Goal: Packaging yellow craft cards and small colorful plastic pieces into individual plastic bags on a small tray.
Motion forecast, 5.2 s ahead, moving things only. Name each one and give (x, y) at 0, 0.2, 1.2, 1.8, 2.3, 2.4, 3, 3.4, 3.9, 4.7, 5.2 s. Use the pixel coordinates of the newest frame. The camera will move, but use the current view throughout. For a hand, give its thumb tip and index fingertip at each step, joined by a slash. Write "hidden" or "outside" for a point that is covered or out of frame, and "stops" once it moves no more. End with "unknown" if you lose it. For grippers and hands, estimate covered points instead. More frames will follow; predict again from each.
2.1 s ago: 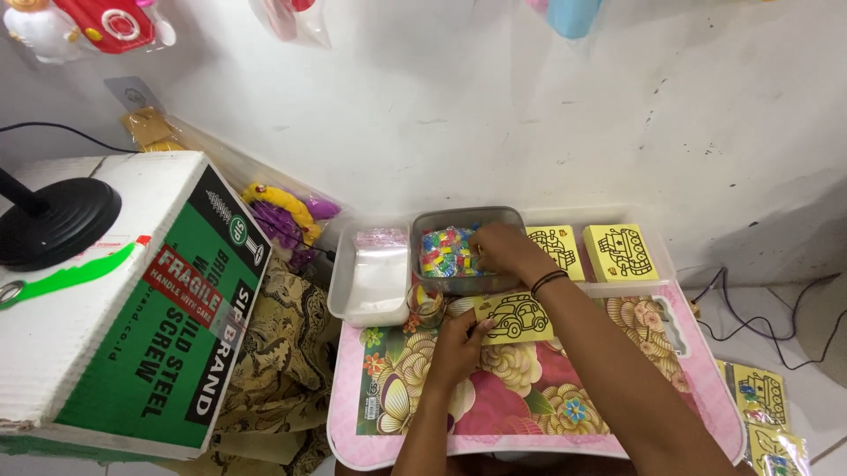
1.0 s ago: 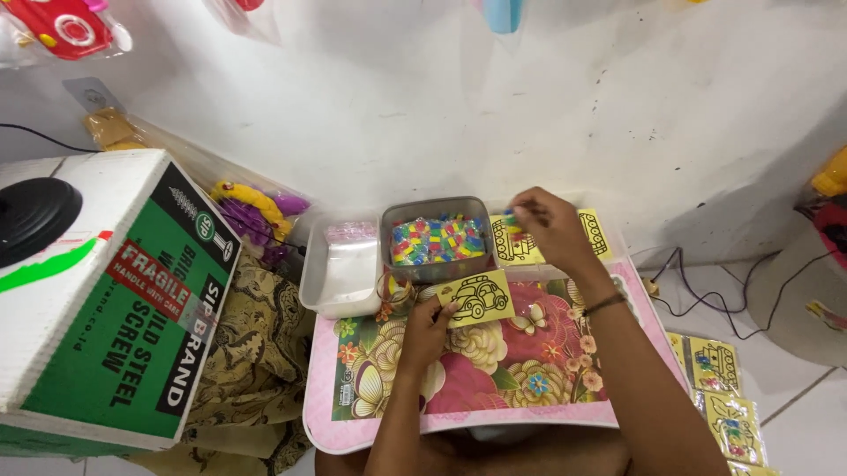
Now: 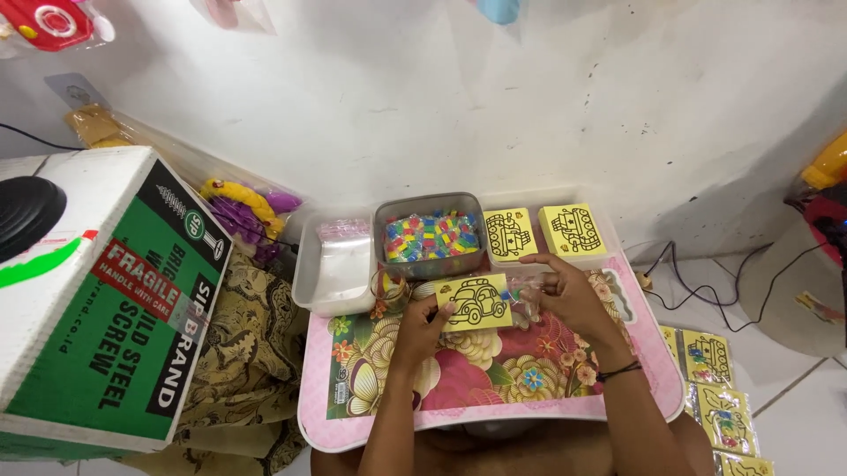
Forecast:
yellow car card in clear plastic bag: (475, 303) (475, 304) (477, 310) (473, 317) (467, 314) (468, 314) (476, 320) stops
small packet of colorful pieces: (507, 296) (500, 296) (499, 298) (480, 305) (471, 305) (471, 305) (466, 307) stops
left hand: (453, 303)/(460, 313) (451, 302)/(460, 315) (454, 311)/(461, 322) (458, 318)/(459, 321) (457, 311)/(456, 311) (458, 310)/(455, 313) (462, 308)/(437, 338) (463, 312)/(440, 341) stops
right hand: (522, 295)/(521, 260) (512, 299)/(513, 263) (508, 301)/(509, 295) (489, 308)/(503, 311) (487, 316)/(500, 313) (487, 315)/(489, 304) (487, 315)/(494, 311) (488, 312)/(494, 309) (484, 313)/(487, 311) (488, 310)/(488, 310) (481, 309)/(488, 310)

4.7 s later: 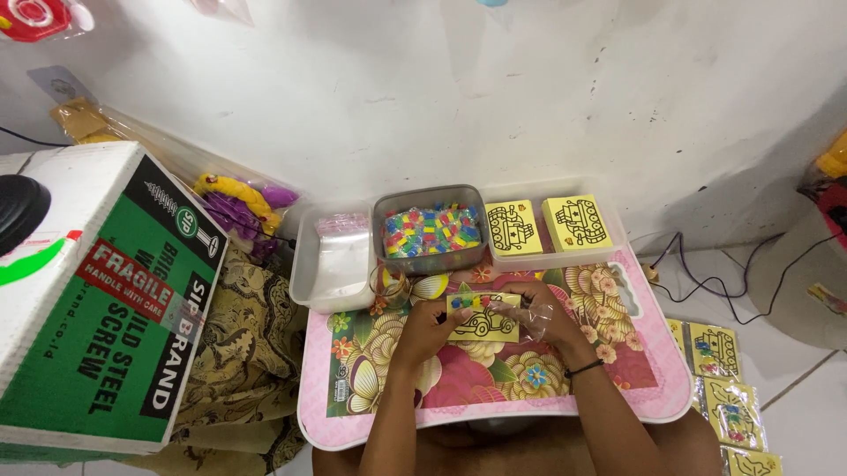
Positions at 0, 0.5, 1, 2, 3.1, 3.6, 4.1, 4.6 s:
yellow car card in clear plastic bag: (484, 317) (486, 318) (485, 318) (467, 296) (464, 297) (450, 314) (458, 307) (459, 305)
small packet of colorful pieces: (463, 301) (465, 302) (463, 303) (447, 285) (443, 286) hidden hidden hidden
left hand: (469, 304)/(443, 335) (468, 305)/(447, 335) (467, 305)/(447, 334) (444, 295)/(451, 295) (444, 289)/(443, 318) (433, 291)/(434, 318) (443, 295)/(450, 290) (443, 290)/(432, 317)
right hand: (492, 306)/(492, 306) (485, 305)/(492, 305) (485, 304)/(487, 304) (562, 259)/(537, 274) (575, 260)/(549, 261) (416, 294)/(385, 272) (410, 295)/(396, 285) (397, 281)/(395, 283)

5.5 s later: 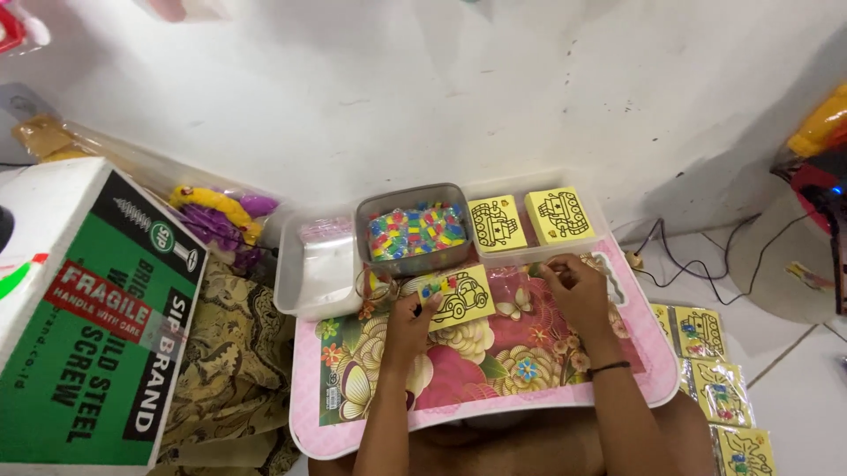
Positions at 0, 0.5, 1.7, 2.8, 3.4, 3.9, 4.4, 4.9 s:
left hand: (434, 294)/(444, 309) (435, 298)/(440, 293) (440, 291)/(440, 324) (437, 293)/(445, 316) (441, 292)/(441, 325) (442, 291)/(432, 328) stops
right hand: (542, 269)/(547, 267) (544, 277)/(535, 270) (542, 286)/(542, 279) (545, 283)/(549, 265) stops

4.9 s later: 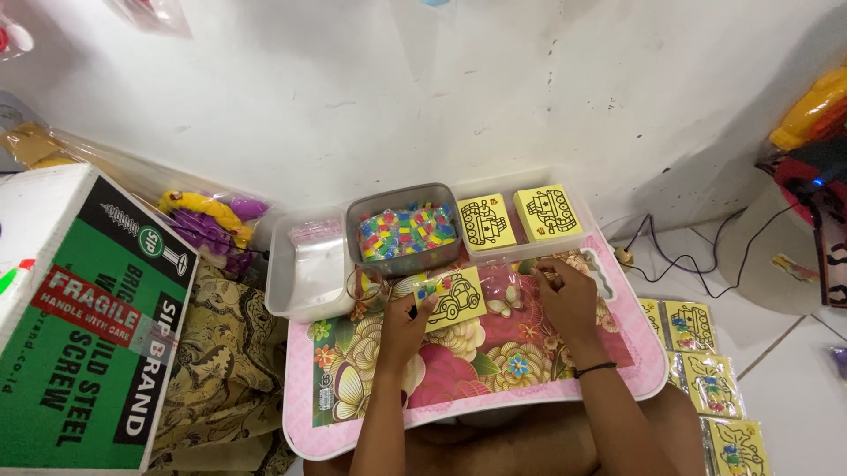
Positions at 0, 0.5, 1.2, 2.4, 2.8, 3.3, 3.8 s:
left hand: (436, 288)/(419, 327) (437, 291)/(421, 326) (433, 290)/(425, 321) (417, 291)/(428, 309) (416, 291)/(419, 316) (433, 300)/(430, 316) (428, 302)/(430, 305)
right hand: (536, 274)/(536, 271) (539, 276)/(536, 270) (537, 269)/(535, 267) (491, 284)/(486, 279) (465, 306)/(462, 296) stops

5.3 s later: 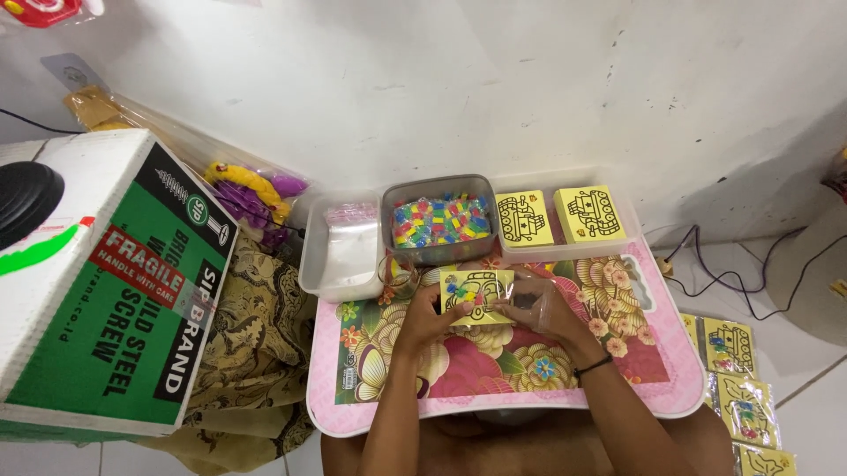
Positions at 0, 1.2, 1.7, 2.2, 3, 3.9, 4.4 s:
left hand: (468, 308)/(466, 304) (461, 300)/(467, 291) (460, 300)/(466, 294) (462, 300)/(467, 291) (461, 300)/(466, 289) (462, 290)/(464, 285) (459, 290)/(461, 286)
right hand: (501, 312)/(503, 309) (497, 300)/(488, 286) (492, 309)/(487, 285) (489, 310)/(485, 284) (489, 308)/(485, 285) (543, 264)/(520, 262) (532, 271)/(529, 282)

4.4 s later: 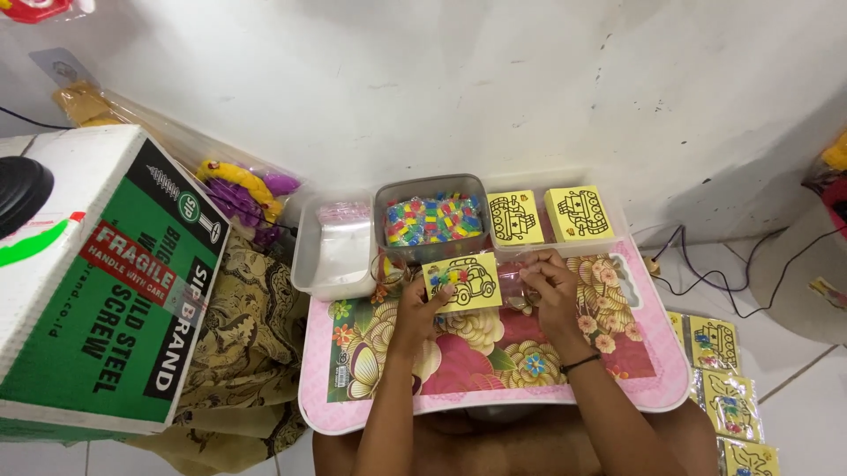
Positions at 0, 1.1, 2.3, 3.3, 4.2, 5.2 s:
yellow car card in clear plastic bag: (463, 283) (498, 290) (488, 303) stops
small packet of colorful pieces: (449, 278) (496, 303) (490, 314) (489, 319) (484, 321) (481, 320)
left hand: (450, 288)/(453, 284) (474, 285)/(469, 276) (454, 278)/(450, 267) (452, 278)/(442, 263) (451, 279)/(455, 265) (443, 272)/(456, 278)
right hand: (523, 269)/(519, 280) (518, 276)/(522, 283) (511, 280)/(513, 257) (503, 285)/(499, 257) (504, 273)/(499, 271) (506, 272)/(501, 278)

